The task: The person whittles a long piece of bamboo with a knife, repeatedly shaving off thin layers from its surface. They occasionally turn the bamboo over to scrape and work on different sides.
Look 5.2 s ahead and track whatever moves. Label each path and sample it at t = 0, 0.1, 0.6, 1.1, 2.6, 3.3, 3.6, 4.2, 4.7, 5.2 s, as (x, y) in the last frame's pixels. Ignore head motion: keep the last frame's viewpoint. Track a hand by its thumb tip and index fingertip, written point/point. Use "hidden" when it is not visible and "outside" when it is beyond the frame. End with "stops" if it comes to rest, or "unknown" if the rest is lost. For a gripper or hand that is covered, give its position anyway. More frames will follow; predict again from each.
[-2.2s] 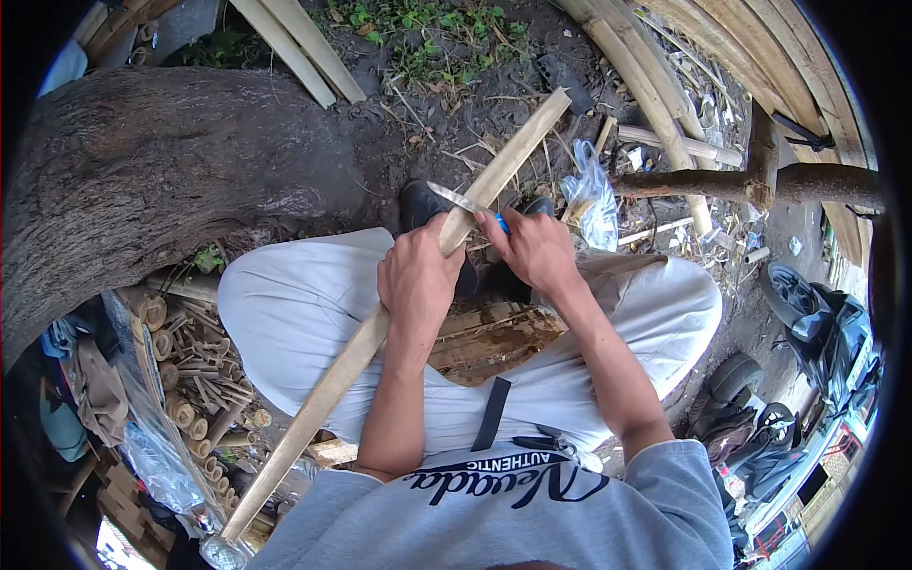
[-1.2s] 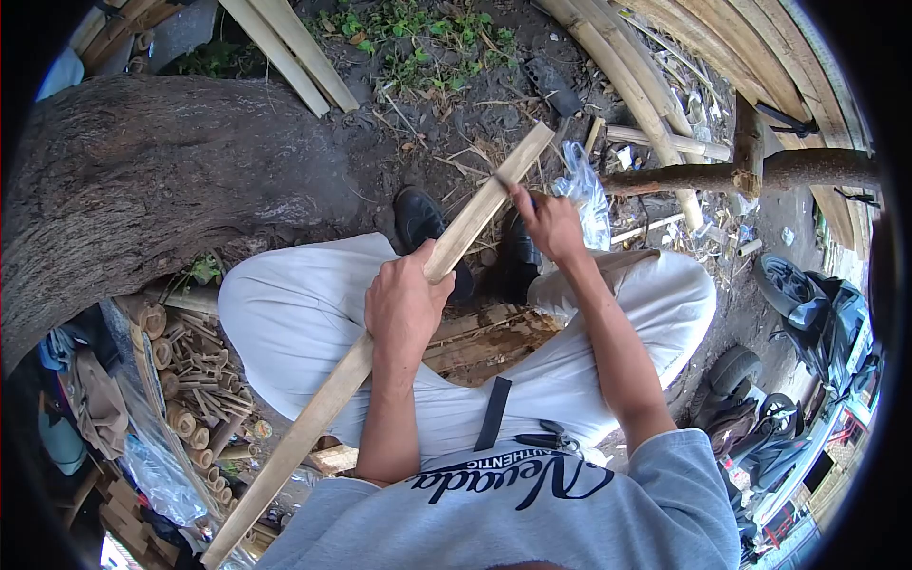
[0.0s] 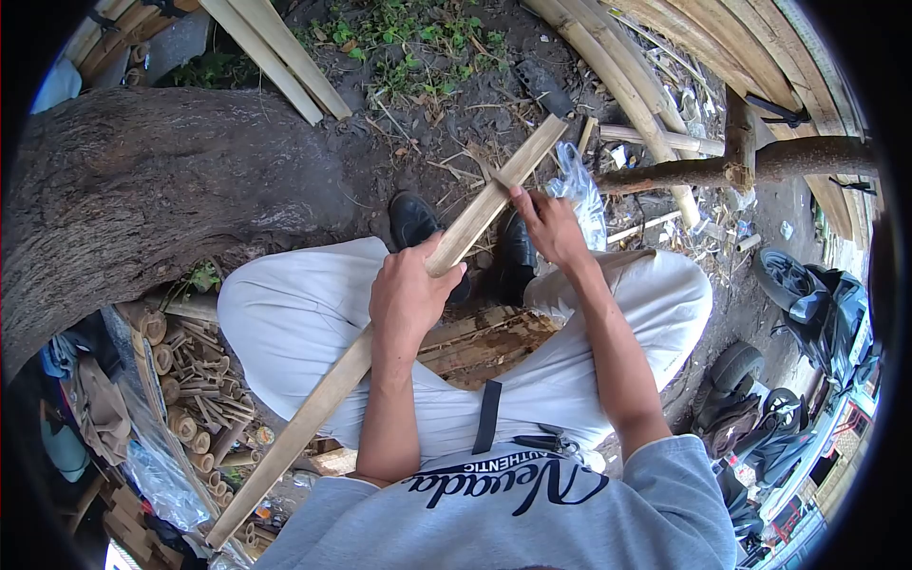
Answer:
long split bamboo strip: (370, 339) (369, 342) (377, 343) (375, 354) (355, 362) (358, 362) (369, 363) stops
knife with blue handle: (514, 190) (495, 210) (500, 219) (515, 235) (541, 180) (549, 175) (484, 218) (472, 238) (494, 211) (484, 226)
left hand: (460, 268)/(440, 236) (458, 268)/(437, 237) (470, 273)/(448, 241) (474, 291)/(451, 257) (445, 294)/(427, 257) (437, 286)/(416, 253) (443, 280)/(422, 250) (445, 275)/(430, 248) (445, 281)/(425, 251) (452, 278)/(432, 246)
right hand: (517, 192)/(528, 211) (497, 215)/(511, 228) (502, 223)/(516, 237) (520, 240)/(532, 252) (546, 190)/(559, 202) (539, 188)/(547, 200) (492, 223)/(506, 241) (470, 247)/(502, 253) (495, 218)/(521, 235) (485, 228)/(507, 243)

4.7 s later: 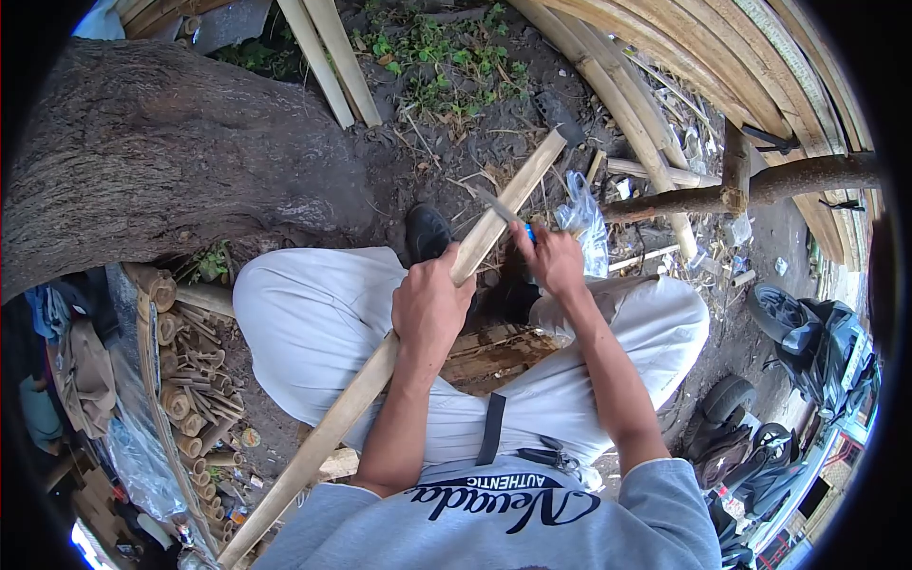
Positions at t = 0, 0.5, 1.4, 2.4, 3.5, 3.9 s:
knife with blue handle: (514, 221) (506, 232) (526, 213) (559, 197) (563, 209) (525, 247)
right hand: (516, 226)/(537, 246) (508, 232)/(525, 250) (529, 218)/(539, 240) (560, 207)/(566, 221) (560, 215)/(576, 235) (526, 257)/(554, 268)

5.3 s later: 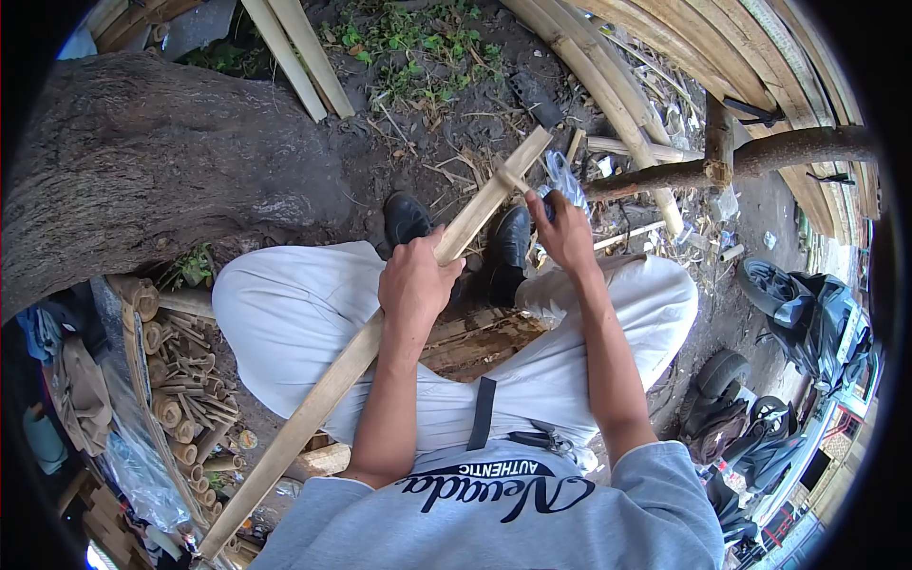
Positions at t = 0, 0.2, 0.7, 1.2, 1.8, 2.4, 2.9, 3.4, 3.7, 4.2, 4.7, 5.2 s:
knife with blue handle: (529, 191) (485, 228) (485, 215) (476, 234) (516, 202) (476, 234) (484, 216) (514, 191) (475, 221) (490, 205) (498, 210) (491, 233)
right hand: (532, 195)/(547, 211) (484, 233)/(503, 243) (483, 222)/(507, 233) (473, 241)/(492, 246) (518, 204)/(533, 220) (475, 238)/(494, 244) (487, 220)/(511, 231) (515, 201)/(529, 217) (483, 225)/(498, 238) (493, 214)/(514, 225) (502, 215)/(516, 227) (494, 237)/(507, 249)

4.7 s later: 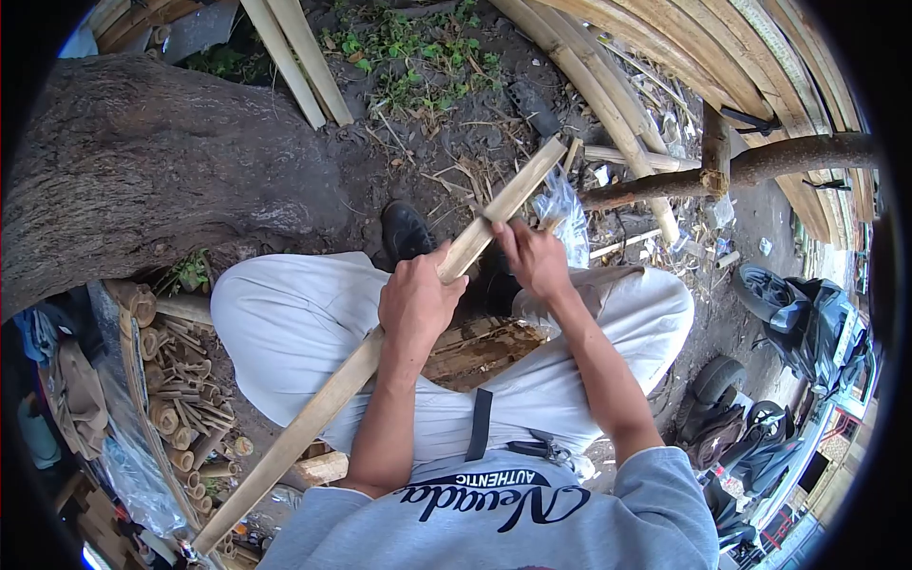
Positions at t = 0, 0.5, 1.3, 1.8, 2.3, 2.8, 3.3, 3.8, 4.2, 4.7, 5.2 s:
long split bamboo strip: (372, 349) (370, 347) (376, 326) (402, 296) (433, 265) (462, 243) (448, 251) (486, 246) (509, 236) (521, 217) (525, 211)
knife with blue handle: (496, 221) (490, 243) (530, 219) (562, 196) (566, 194) (603, 193) (559, 198) (561, 185) (573, 179) (523, 235) (514, 294)
left hand: (461, 280)/(444, 246) (463, 272)/(446, 239) (479, 272)/(469, 233) (540, 233)/(534, 208) (543, 230)/(535, 208) (478, 294)/(472, 213) (446, 278)/(426, 269) (506, 295)/(459, 223) (416, 390)/(376, 366) (499, 327)/(471, 343) (457, 278)/(497, 304)
right hand: (500, 226)/(514, 237) (492, 248)/(505, 259) (533, 245)/(527, 191) (559, 213)/(563, 175) (558, 189)/(545, 215) (590, 187)/(586, 205) (549, 195)/(530, 217) (537, 191)/(548, 214) (553, 178)/(560, 204) (512, 240)/(513, 252) (524, 306)/(536, 317)

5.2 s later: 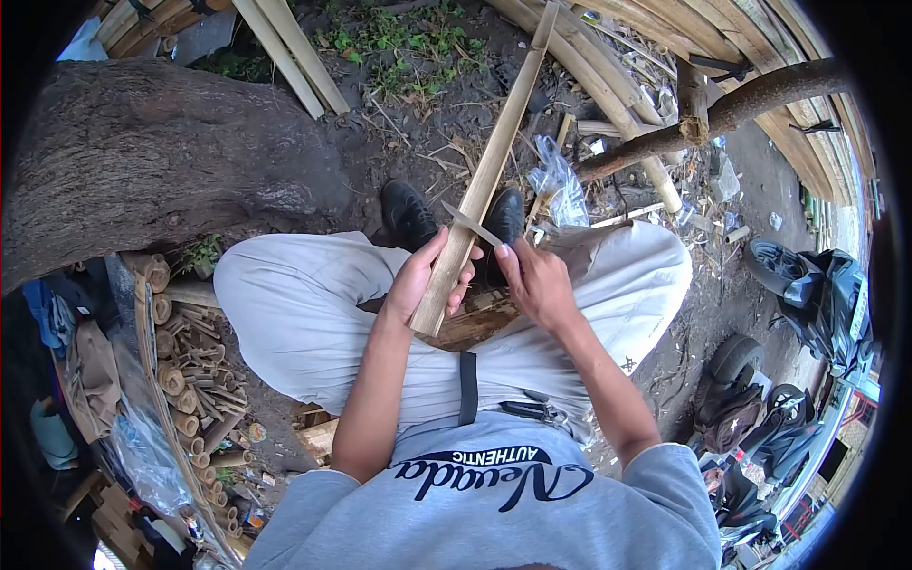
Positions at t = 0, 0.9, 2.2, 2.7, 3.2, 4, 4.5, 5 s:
long split bamboo strip: (494, 160) (498, 174) (480, 156) (484, 151) (485, 142) (508, 161) (485, 195) (497, 204)
knife with blue handle: (492, 239) (515, 279) (492, 204) (477, 237) (499, 190) (518, 177) (492, 225) (523, 199)
left hand: (436, 225)/(477, 250) (458, 280)/(485, 283) (428, 272)/(450, 248) (446, 275)/(459, 251) (449, 267)/(460, 245) (439, 263)/(479, 286) (425, 244)/(460, 268) (470, 243)/(487, 264)
right hand: (501, 248)/(517, 262) (513, 292)/(524, 308) (503, 217)/(514, 225) (478, 248)/(505, 241) (499, 197)/(522, 194) (501, 184)/(499, 213) (483, 225)/(489, 249) (517, 198)/(516, 214)

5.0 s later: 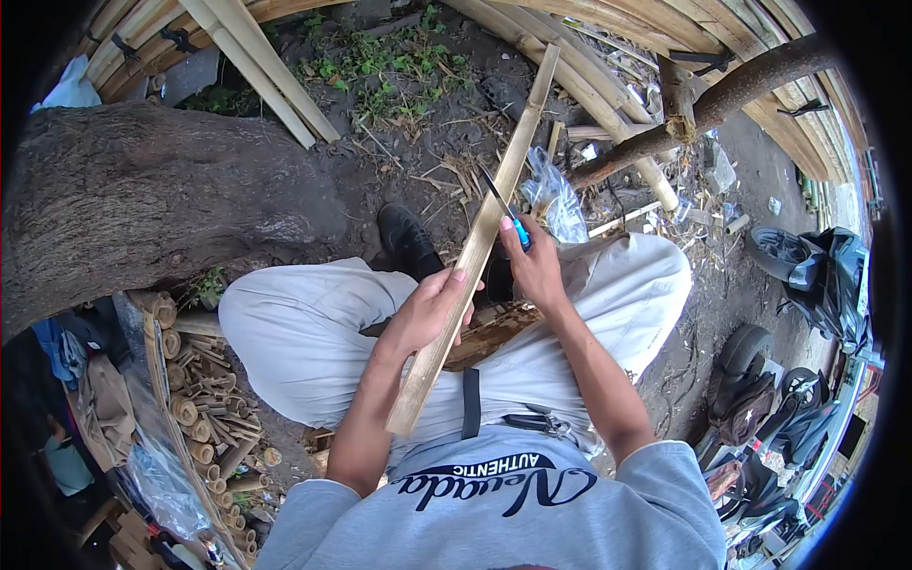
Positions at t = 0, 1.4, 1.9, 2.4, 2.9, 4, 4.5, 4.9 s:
long split bamboo strip: (486, 225) (438, 245) (418, 230) (428, 223) (428, 220) (434, 214) (428, 228) (431, 229)
knife with blue handle: (512, 218) (458, 275) (487, 168) (454, 249) (482, 167) (507, 123) (441, 266) (451, 262)
left hand: (462, 267)/(482, 285) (435, 280)/(448, 292) (401, 263)/(431, 283) (394, 260)/(433, 294) (394, 257)/(434, 289) (395, 261)/(437, 290) (367, 258)/(440, 285) (380, 258)/(441, 290)
right hand: (505, 218)/(507, 233) (464, 280)/(488, 281) (487, 176)/(503, 185) (458, 254)/(479, 244) (481, 172)/(500, 178) (506, 127)/(512, 139) (445, 277)/(471, 271) (455, 271)/(476, 256)

